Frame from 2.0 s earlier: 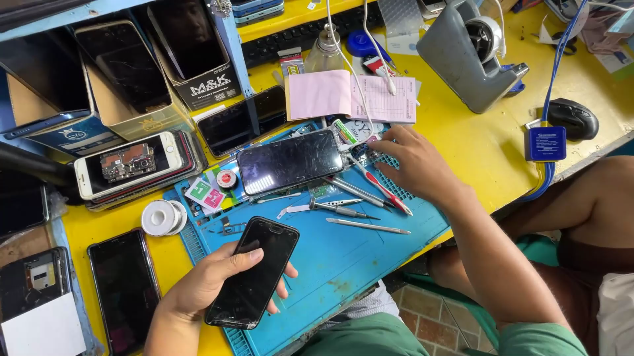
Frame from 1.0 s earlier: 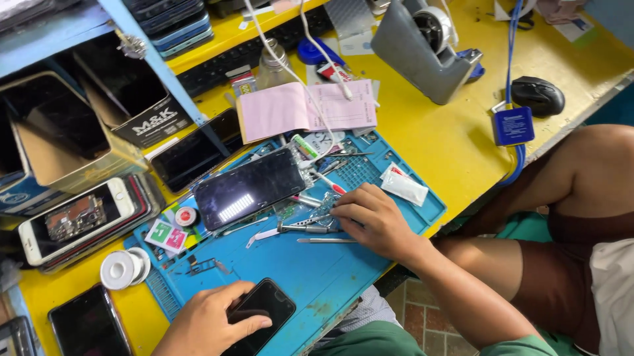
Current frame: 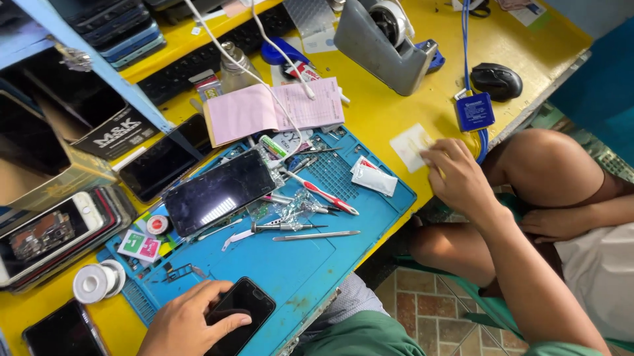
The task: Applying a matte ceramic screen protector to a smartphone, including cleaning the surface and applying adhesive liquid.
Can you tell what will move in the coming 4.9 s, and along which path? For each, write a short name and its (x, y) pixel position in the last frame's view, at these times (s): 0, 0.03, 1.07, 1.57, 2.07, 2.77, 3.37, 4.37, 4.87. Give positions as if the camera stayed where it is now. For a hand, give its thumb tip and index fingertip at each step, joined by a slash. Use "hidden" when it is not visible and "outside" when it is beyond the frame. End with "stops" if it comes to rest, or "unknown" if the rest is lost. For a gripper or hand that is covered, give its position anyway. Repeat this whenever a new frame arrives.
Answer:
black smartphone: (236, 318) (236, 319) (219, 340) (219, 340) (219, 340) (223, 333) (209, 349) (222, 333) (253, 306)
white matte ceramic film card: (412, 147) (416, 153) (312, 327) (308, 266) (273, 261) (318, 236) (333, 268) (277, 314) (273, 332)
left hand: (245, 313)/(232, 287) (245, 314)/(232, 287) (293, 338)/(292, 328) outside (356, 355)/outside (254, 337)/(211, 297) (227, 351)/(215, 328) (235, 336)/(229, 299) (262, 318)/(249, 277)
right hand: (431, 164)/(423, 154) (435, 170)/(426, 159) (313, 329)/(312, 325) (294, 281)/(307, 278) (261, 273)/(262, 285) (314, 239)/(314, 230) (333, 273)/(340, 269) (249, 305)/(245, 302) (252, 320)/(245, 313)

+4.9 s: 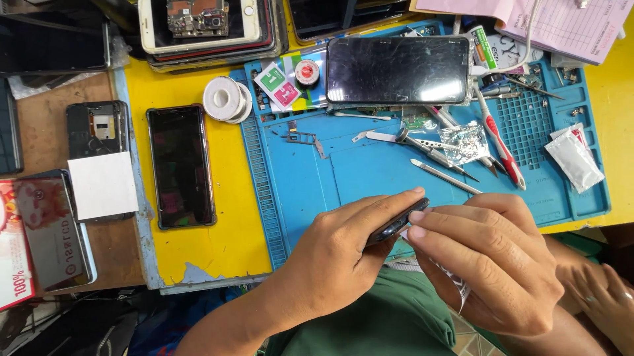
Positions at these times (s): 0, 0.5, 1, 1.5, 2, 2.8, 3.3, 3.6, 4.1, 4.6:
black smartphone: (396, 222) (403, 221) (403, 220) (404, 220) (403, 220) (408, 217) (419, 213) (401, 213) (354, 216) (357, 220)
white matte ceramic film card: (446, 274) (450, 269) (451, 268) (447, 260) (445, 261) (454, 272) (476, 282) (506, 235) (465, 225) (465, 231)
left hand: (392, 238)/(417, 190) (389, 237)/(423, 190) (392, 236)/(423, 189) (387, 234)/(421, 188) (387, 235)/(421, 188) (398, 238)/(429, 188) (411, 234)/(437, 187) (373, 236)/(384, 210) (346, 241)/(345, 210) (350, 243)/(351, 212)
right hand: (417, 242)/(413, 230) (421, 239)/(418, 227) (421, 240)/(418, 227) (416, 237)/(418, 222) (416, 234)/(416, 223) (439, 245)/(414, 225) (450, 278)/(427, 216) (468, 201)/(456, 198) (422, 201)/(422, 197) (420, 204)/(420, 203)

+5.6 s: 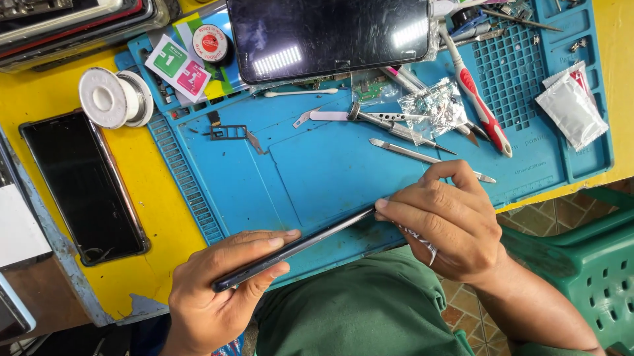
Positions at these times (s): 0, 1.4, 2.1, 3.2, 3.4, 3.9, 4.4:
black smartphone: (295, 248) (296, 257) (296, 252) (299, 257) (301, 258) (310, 264) (303, 259)
white matte ceramic film card: (421, 242) (414, 236) (409, 237) (398, 241) (397, 241) (384, 260) (449, 190)
left hand: (284, 270)/(277, 246) (298, 265)/(291, 243) (296, 264)/(288, 240) (302, 264)/(290, 241) (305, 263)/(294, 242) (315, 267)/(305, 248) (301, 271)/(298, 248)
right hand: (404, 213)/(379, 205) (386, 208)/(370, 203) (380, 211)/(372, 208) (376, 213)/(367, 205) (376, 214)/(367, 206) (369, 241)/(357, 226) (483, 211)/(460, 163)

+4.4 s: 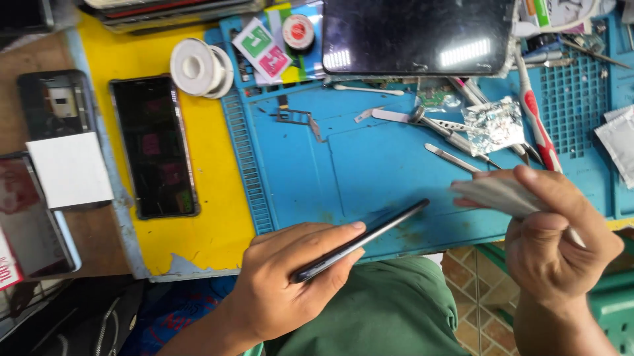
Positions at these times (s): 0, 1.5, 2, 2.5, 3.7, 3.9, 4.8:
black smartphone: (361, 240) (319, 228) (309, 236) (314, 232) (305, 252) (306, 252) (299, 250)
white matte ceramic film card: (507, 200) (465, 227) (455, 214) (459, 252) (418, 280) (413, 283) (409, 281)
left hand: (357, 252)/(358, 229) (317, 239)/(314, 223) (295, 258)/(296, 232) (309, 246)/(305, 223) (323, 260)/(315, 233) (324, 260)/(317, 234) (319, 258)/(311, 234)
right hand: (542, 223)/(522, 176) (460, 246)/(452, 213) (467, 212)/(443, 189) (437, 252)/(409, 223) (408, 259)/(381, 246) (404, 260)/(378, 249) (399, 260)/(374, 245)

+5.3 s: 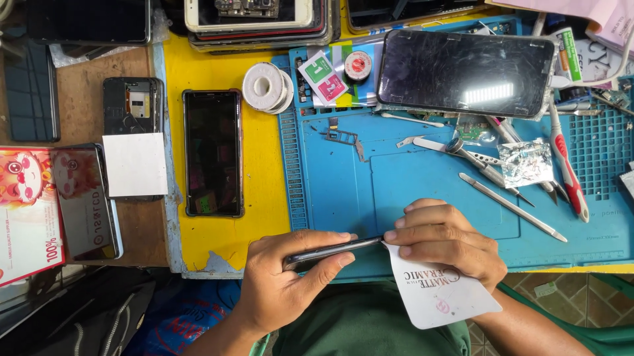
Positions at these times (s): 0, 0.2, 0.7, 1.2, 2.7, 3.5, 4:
black smartphone: (334, 250) (334, 255) (337, 256) (334, 250) (342, 245) (343, 255) (350, 251)
white matte ceramic film card: (438, 286) (435, 289) (442, 288) (446, 283) (470, 275) (464, 285) (472, 282)
right hand: (433, 270)/(403, 258) (426, 273)/(402, 258) (438, 277)/(406, 259) (443, 278)/(413, 255) (457, 255)/(433, 247) (450, 262)/(429, 256) (483, 276)/(434, 252)

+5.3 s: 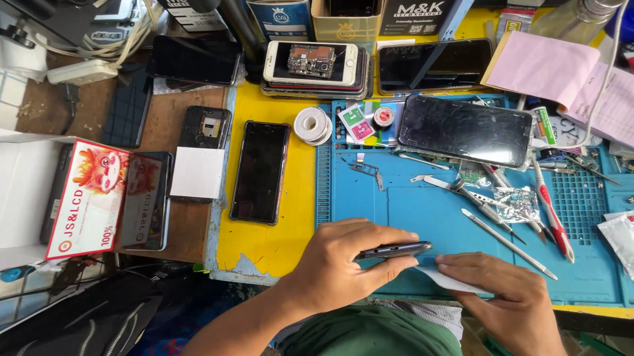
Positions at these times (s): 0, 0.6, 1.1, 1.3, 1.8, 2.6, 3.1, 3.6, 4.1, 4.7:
black smartphone: (392, 251) (401, 241) (437, 263) (435, 267) (436, 270) (442, 266) (431, 251) (445, 266) (459, 278) (464, 282)
white matte ceramic film card: (451, 281) (481, 281) (523, 327) (515, 325) (512, 323) (501, 323) (532, 273) (503, 304) (544, 320) (522, 338)
left hand: (413, 263)/(415, 237) (414, 259)/(420, 232) (442, 278)/(449, 252) (444, 279)/(453, 256) (444, 277)/(452, 259) (441, 276)/(455, 257) (437, 268)/(445, 245) (455, 281)/(455, 254) (457, 296)/(465, 261) (444, 287)/(469, 266)
right hand: (448, 288)/(438, 270) (450, 272)/(445, 259) (507, 311)/(481, 286) (505, 303)/(479, 286) (501, 300)/(474, 283) (488, 304)/(473, 280) (512, 274)/(527, 263) (478, 302)/(488, 286) (492, 297)/(505, 287) (480, 309)/(487, 288)

